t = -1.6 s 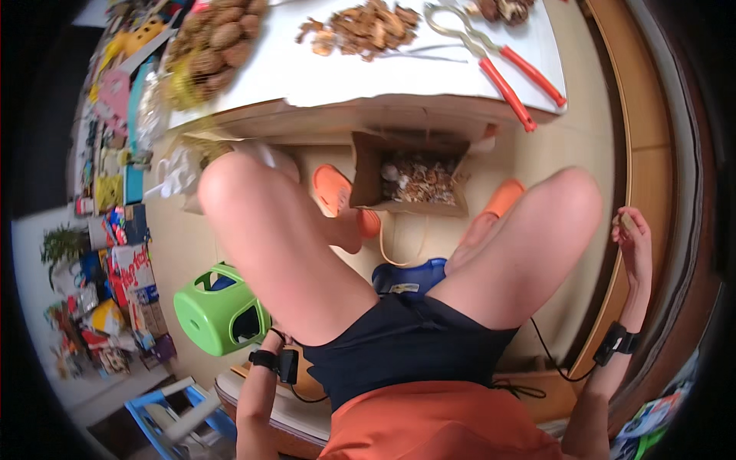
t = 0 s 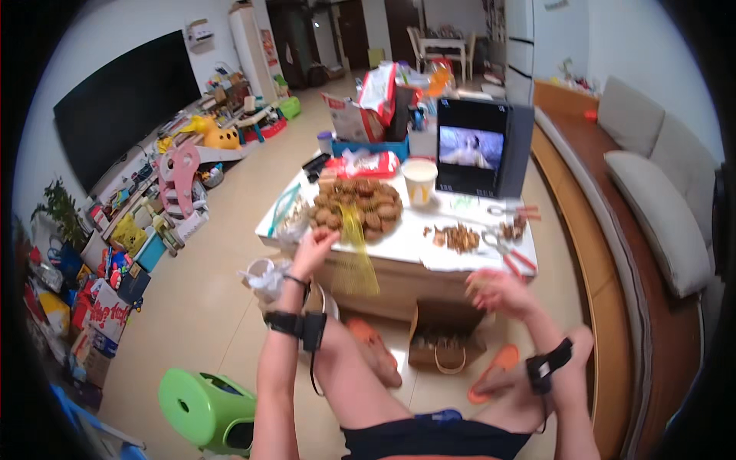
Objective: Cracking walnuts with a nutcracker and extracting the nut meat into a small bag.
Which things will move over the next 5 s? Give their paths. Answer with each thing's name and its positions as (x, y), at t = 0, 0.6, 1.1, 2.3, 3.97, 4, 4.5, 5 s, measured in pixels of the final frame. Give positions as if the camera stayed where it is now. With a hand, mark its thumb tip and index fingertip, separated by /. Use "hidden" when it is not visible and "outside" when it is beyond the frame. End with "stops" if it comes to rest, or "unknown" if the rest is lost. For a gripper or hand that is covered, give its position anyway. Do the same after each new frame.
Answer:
large red-handled nutcracker: (506, 252) (506, 252) (508, 250) (428, 188) (456, 343) (456, 345) (460, 332) (460, 344)
white paper cup with yellow logo: (420, 181) (420, 181) (420, 181) (425, 180) (408, 218) stops
left hand: (338, 234)/(335, 236) (375, 208)/(367, 204) (402, 215)/(411, 226) (449, 338)/(453, 349) (460, 319)/(464, 324) (461, 320)/(465, 324) (459, 314)/(459, 320) (456, 317)/(454, 325)
right hand: (479, 290)/(471, 284) (470, 186)/(464, 190) (522, 271)/(528, 263) (442, 198)/(439, 183) (457, 350)/(471, 346) (456, 351)/(471, 346) (458, 346)/(471, 339) (461, 354)/(474, 350)

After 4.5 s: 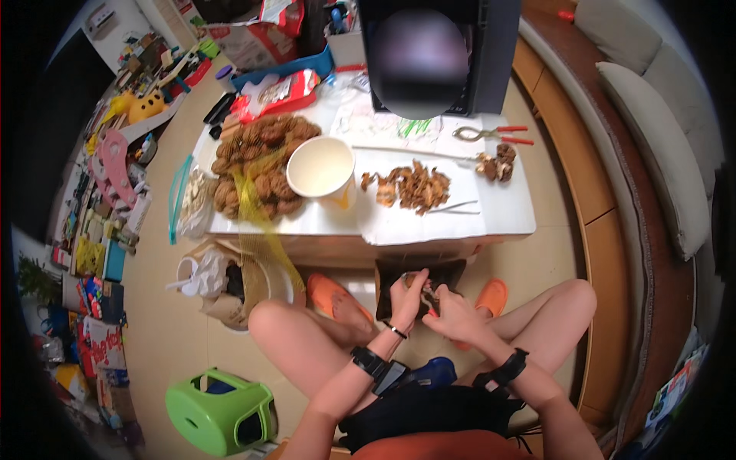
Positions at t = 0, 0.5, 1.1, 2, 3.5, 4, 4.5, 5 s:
left hand: (425, 272)/(426, 277) (423, 268)/(421, 277) (414, 262)/(417, 274) (413, 275)/(420, 271) (414, 268)/(418, 275) (414, 268)/(416, 282) (397, 272)/(408, 283) (395, 271)/(407, 281)

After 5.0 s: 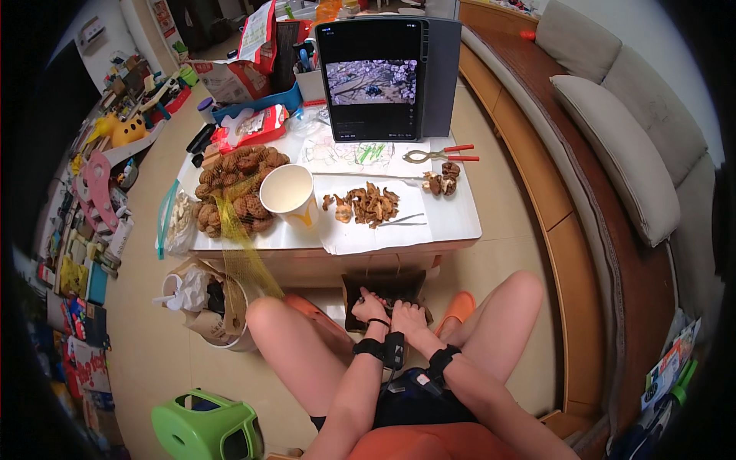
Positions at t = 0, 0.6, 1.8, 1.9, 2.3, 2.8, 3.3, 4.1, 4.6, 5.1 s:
large red-handled nutcracker: (388, 308) (391, 315) (408, 309) (406, 308) (409, 310) (395, 312) (396, 314) (396, 316) (395, 322) (388, 308)
left hand: (362, 287)/(375, 296) (372, 287)/(376, 301) (375, 285)/(388, 291) (372, 287)/(388, 294) (373, 283)/(385, 290) (384, 281)/(390, 293) (392, 282)/(394, 294) (393, 291)/(395, 301) (392, 298)/(397, 303) (374, 278)/(378, 287)
right hand: (393, 319)/(402, 309) (388, 325)/(400, 315) (407, 315)/(416, 322) (405, 320)/(422, 320) (407, 324)/(424, 316) (393, 328)/(413, 312) (390, 335)/(414, 313) (393, 335)/(414, 316) (395, 336)/(413, 325) (394, 319)/(407, 309)

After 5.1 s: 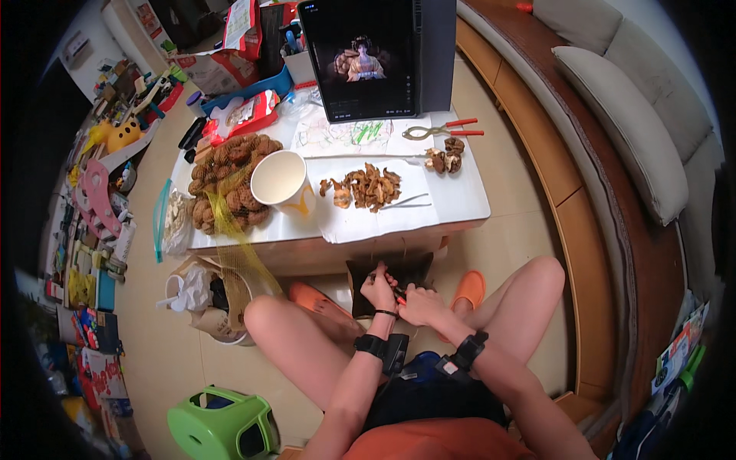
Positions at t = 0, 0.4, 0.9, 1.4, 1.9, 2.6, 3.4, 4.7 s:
large red-handled nutcracker: (396, 293) (400, 296) (414, 291) (401, 300) (400, 309) (402, 303) (412, 293) (399, 303)
left hand: (379, 263)/(385, 272) (381, 266)/(388, 273) (382, 278)/(391, 273) (374, 267)/(399, 269) (395, 273)/(400, 267) (390, 267)/(395, 276) (379, 270)/(389, 270) (395, 272)/(402, 271)
right hand: (402, 305)/(415, 294) (403, 309)/(411, 302) (422, 290)/(425, 301) (404, 305)/(418, 313) (397, 324)/(421, 312) (398, 322)/(420, 309) (418, 302)/(425, 305) (397, 323)/(422, 308)

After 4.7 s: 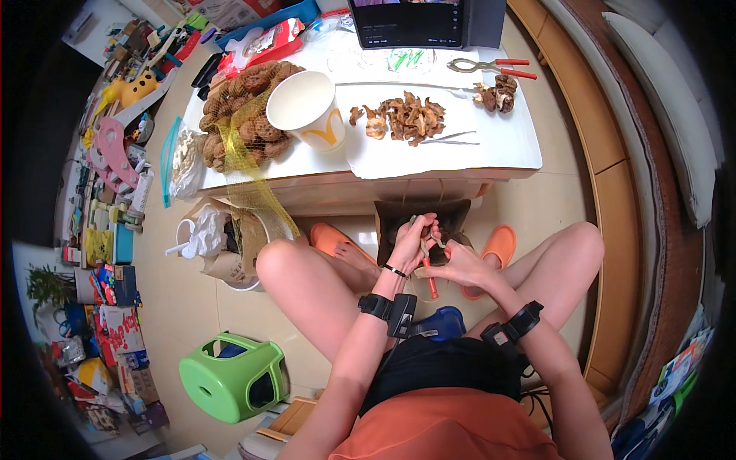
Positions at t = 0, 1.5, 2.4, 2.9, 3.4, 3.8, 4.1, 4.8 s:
left hand: (428, 218)/(435, 217) (417, 221)/(420, 230) (410, 225)/(426, 220) (410, 220)/(424, 220) (404, 220)/(423, 224) (396, 205)/(415, 218) (384, 221)/(414, 223) (395, 220)/(417, 221)
right hand: (425, 275)/(452, 261) (431, 262)/(448, 252) (435, 262)/(458, 255) (432, 256)/(453, 264) (432, 271)/(453, 272) (434, 257)/(448, 245) (437, 259)/(447, 246) (438, 262)/(450, 250)

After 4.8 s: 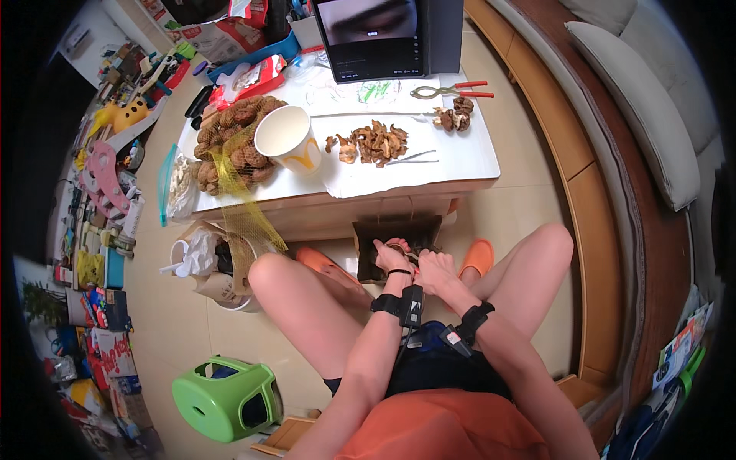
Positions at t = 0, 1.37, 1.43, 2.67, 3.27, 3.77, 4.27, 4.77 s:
large red-handled nutcracker: (412, 260) (429, 254) (428, 255) (410, 261) (417, 259) (413, 266) (416, 261) (413, 259)
left hand: (375, 239)/(396, 238) (385, 223)/(402, 239) (386, 223)/(404, 238) (391, 231)/(402, 243) (389, 232)/(397, 231) (405, 242)/(409, 238) (400, 233)/(410, 232) (399, 227)/(408, 227)
right hand: (417, 274)/(428, 263) (430, 263)/(434, 270) (426, 265)/(434, 268) (413, 271)/(423, 265) (425, 259)/(428, 270) (418, 272)/(428, 276) (420, 264)/(432, 273) (413, 262)/(429, 271)

